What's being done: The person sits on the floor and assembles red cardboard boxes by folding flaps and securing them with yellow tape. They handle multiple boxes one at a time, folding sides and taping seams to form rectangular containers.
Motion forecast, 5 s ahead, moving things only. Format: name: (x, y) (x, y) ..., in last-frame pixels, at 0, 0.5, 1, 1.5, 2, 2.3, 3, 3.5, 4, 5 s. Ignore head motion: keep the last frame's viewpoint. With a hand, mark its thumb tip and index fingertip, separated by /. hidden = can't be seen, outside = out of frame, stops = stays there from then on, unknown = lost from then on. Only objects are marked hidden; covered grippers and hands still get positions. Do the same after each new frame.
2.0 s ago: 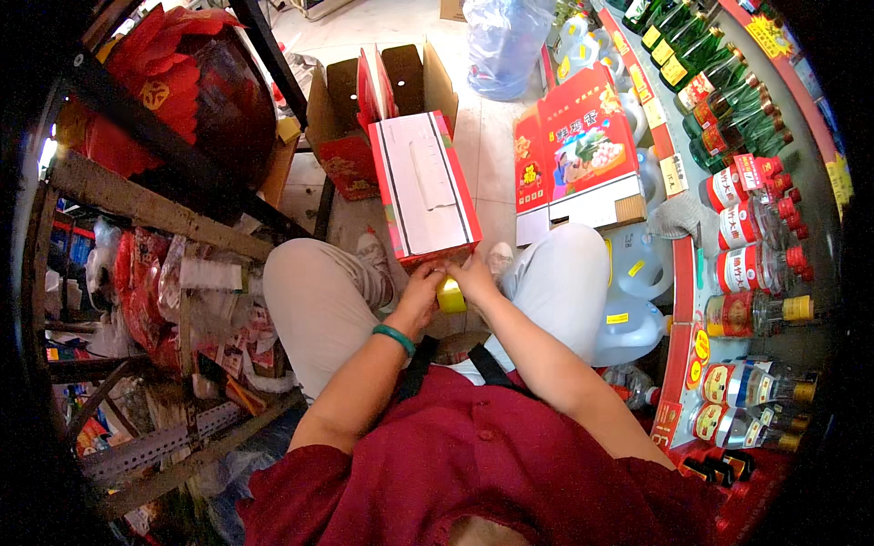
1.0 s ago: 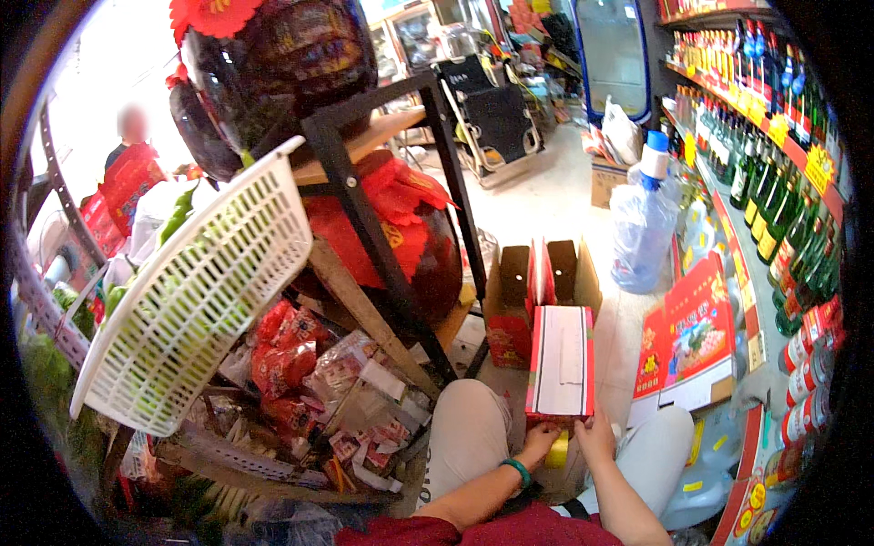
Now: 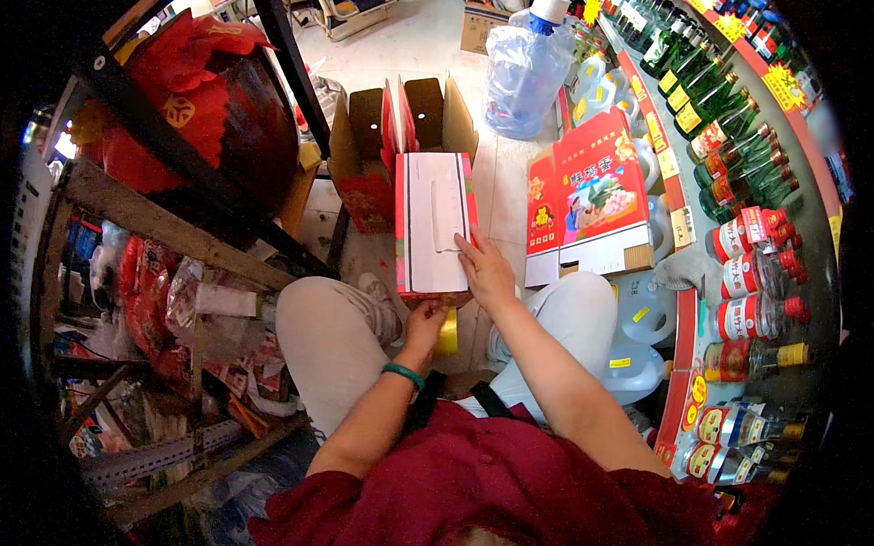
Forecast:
small teal-handled knife: (723, 306) (723, 306) (723, 306) (723, 306) (723, 306) (723, 306) (723, 306) (632, 312) (523, 314) (428, 312)
right hand: (461, 259)/(458, 238) (445, 249)/(449, 221) (420, 229)/(436, 194) (420, 226)/(436, 191) (417, 227)/(432, 192) (416, 229)/(432, 193) (622, 230)/(625, 222) (705, 304)/(713, 296) (538, 307)/(541, 294) (456, 311)/(459, 305)

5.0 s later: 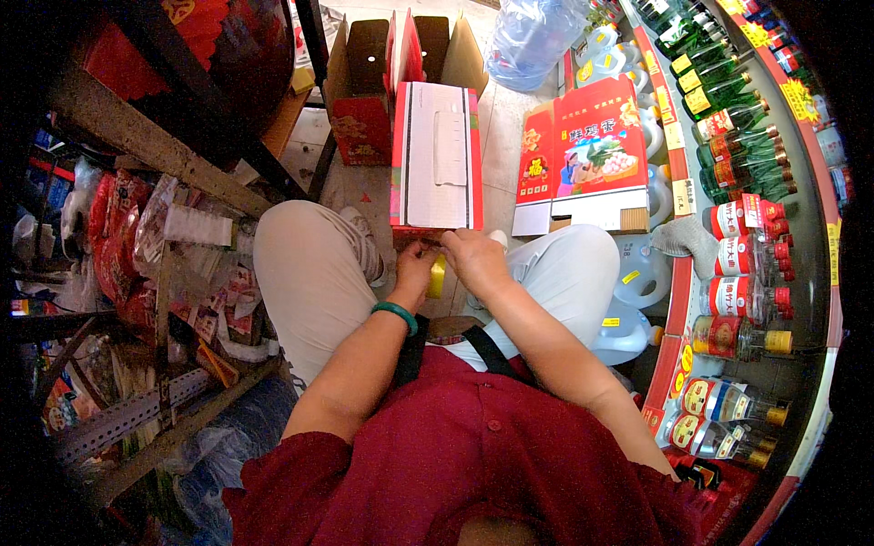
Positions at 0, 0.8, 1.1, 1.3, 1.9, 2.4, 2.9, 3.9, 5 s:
yellow tape roll: (436, 277) (432, 272) (432, 272) (431, 277) (428, 278) (425, 281) (421, 281) (419, 287) (419, 251)
small teal-handled knife: (434, 242) (464, 242) (484, 238) (446, 211) (439, 215) (663, 233) (708, 243) (685, 179) hidden
left hand: (437, 250)/(436, 246) (431, 247)/(428, 243) (431, 247)/(428, 246) (432, 252)/(430, 252) (429, 256)/(431, 254) (429, 257)/(429, 259) (425, 258)/(424, 262) (427, 265)/(426, 269) (408, 228)/(410, 232)
right hand: (449, 251)/(452, 245) (476, 250)/(479, 243) (473, 254)/(485, 232) (450, 237)/(458, 211) (455, 231)/(428, 204) (648, 234)/(660, 226) (698, 243)/(710, 239) (690, 185)/(688, 180) (467, 199)/(476, 176)

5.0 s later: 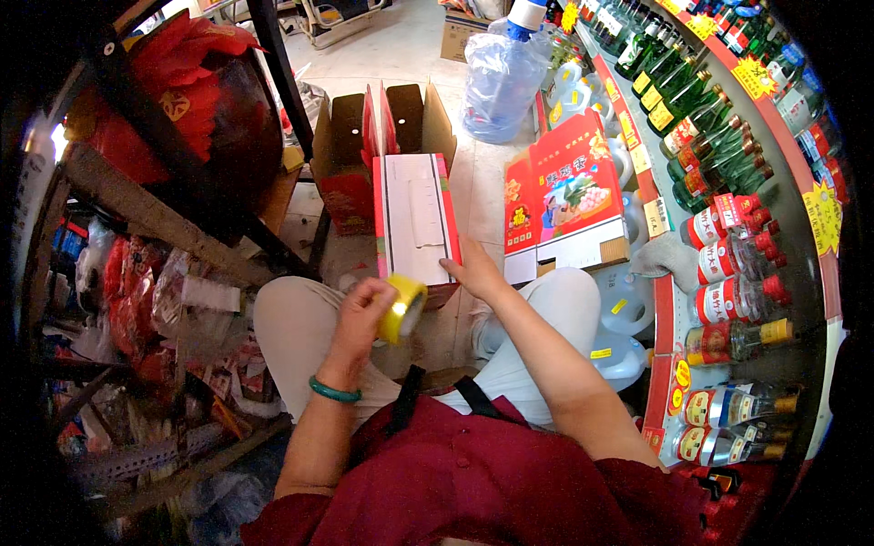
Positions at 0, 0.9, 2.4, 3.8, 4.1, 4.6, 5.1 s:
red cardboard gift box: (417, 224) (425, 229) (455, 277) (451, 246) (454, 251) (454, 268) (468, 251)
yellow tape roll: (402, 310) (320, 237) (402, 265) (389, 265) (388, 256) stops
left hand: (389, 291)/(392, 294) (309, 216)/(315, 219) (405, 239)/(407, 244) (387, 239)/(389, 245) (386, 234)/(387, 240) stops
right hand: (446, 258)/(453, 235) (407, 171)/(415, 160) (485, 270)/(502, 245) (478, 224)/(487, 206) (473, 201)/(483, 181) (480, 204)/(488, 194) (505, 212)/(508, 210)

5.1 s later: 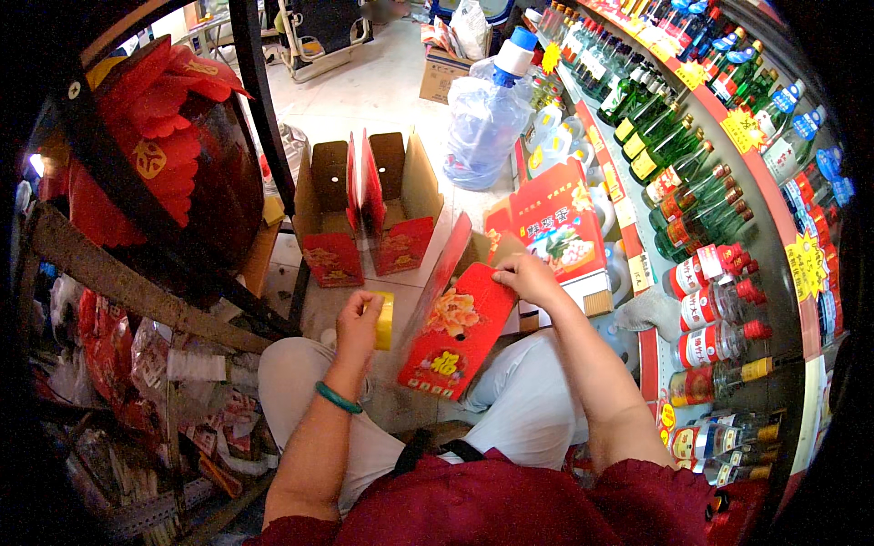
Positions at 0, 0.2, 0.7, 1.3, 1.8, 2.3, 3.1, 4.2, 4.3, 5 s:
red cardboard gift box: (457, 314) (479, 265) (484, 255) (487, 250) (482, 232) (447, 193) (442, 176) (453, 193) stops
right hand: (495, 276)/(499, 273) (500, 258)/(502, 258) (503, 277)/(506, 270) (493, 252)/(501, 256) (484, 235)/(485, 238) (435, 187)/(438, 201) (415, 187)/(421, 190) (596, 264)/(603, 262) (596, 264)/(603, 262) (576, 269)/(589, 267)

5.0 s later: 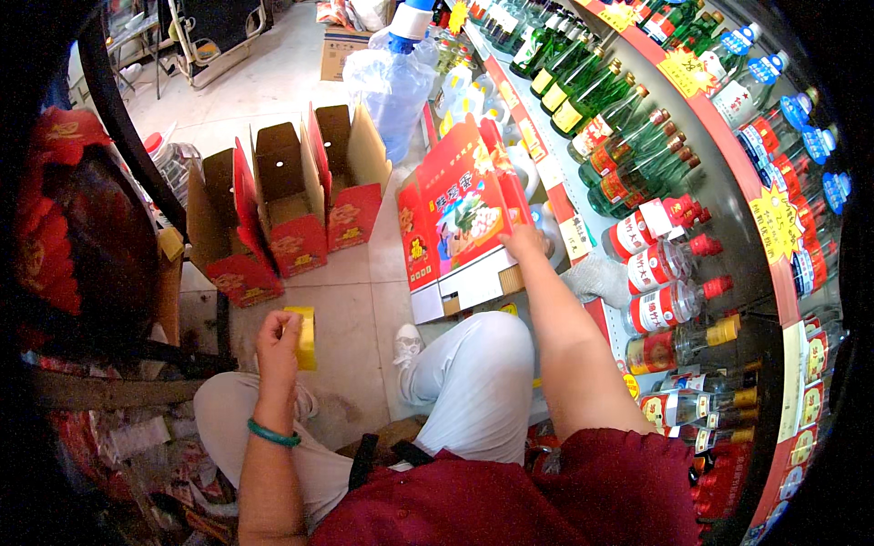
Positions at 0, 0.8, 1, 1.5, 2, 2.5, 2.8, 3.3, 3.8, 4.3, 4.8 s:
yellow tape roll: (302, 339) (300, 337) (298, 337) (306, 340) (313, 338) (317, 337) (323, 339) (322, 315) (302, 316) (309, 404) (299, 397)
red cardboard gift box: (460, 221) (447, 219) (442, 254) (411, 314) (413, 351) (425, 357) (393, 371) (346, 380) (351, 360) (372, 377) (366, 373)
left hand: (296, 316)/(298, 321) (294, 312)/(296, 317) (289, 312)/(291, 315) (306, 314)/(304, 315) (314, 317)/(311, 313) (319, 321)/(317, 315) (328, 321)/(323, 317) (348, 313)/(323, 301) (323, 316)/(300, 305) (337, 417)/(310, 394) (320, 392)/(299, 376)
right hand: (502, 239)/(517, 234) (507, 216)/(511, 216) (524, 169)/(526, 182) (468, 183)/(478, 190) (445, 354)/(449, 322) (470, 351)/(461, 339) (427, 344)/(428, 341) (362, 363)/(357, 337) (401, 325)/(399, 313) (405, 271)/(411, 266) (391, 270)/(399, 263)

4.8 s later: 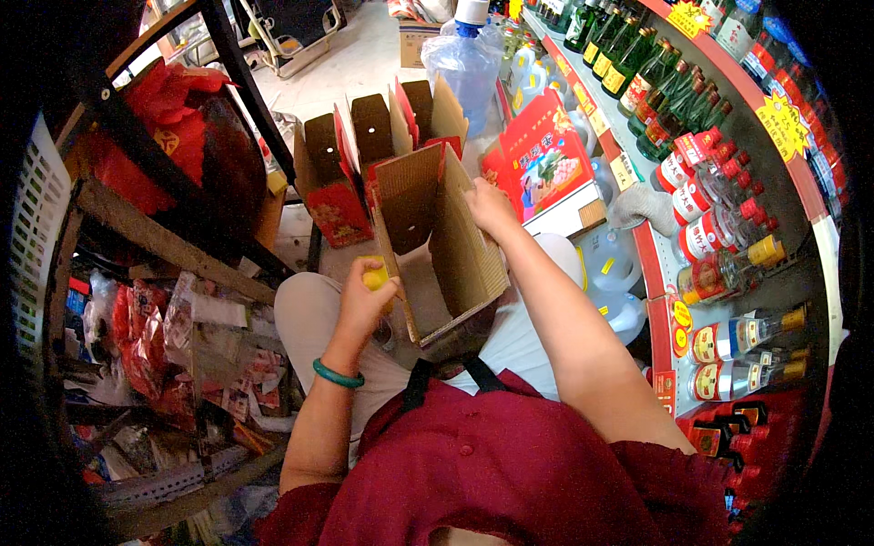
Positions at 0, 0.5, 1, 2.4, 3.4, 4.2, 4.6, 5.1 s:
yellow tape roll: (377, 285) (366, 276) (365, 269) (371, 266) (381, 265) (400, 267) (379, 257) (384, 254)
left hand: (397, 279)/(381, 268) (381, 264)/(367, 255) (380, 258)/(368, 248) (385, 254)/(372, 249) (404, 260)/(384, 252) (450, 276)/(436, 260) (398, 254)/(382, 247) (413, 258)/(389, 246)
right hand: (466, 193)/(474, 191) (464, 195)/(470, 193) (454, 188)/(458, 157) (457, 333)/(443, 306) (451, 277)/(428, 243) (486, 222)/(479, 207) (470, 225)/(464, 208) (450, 229)/(450, 210)

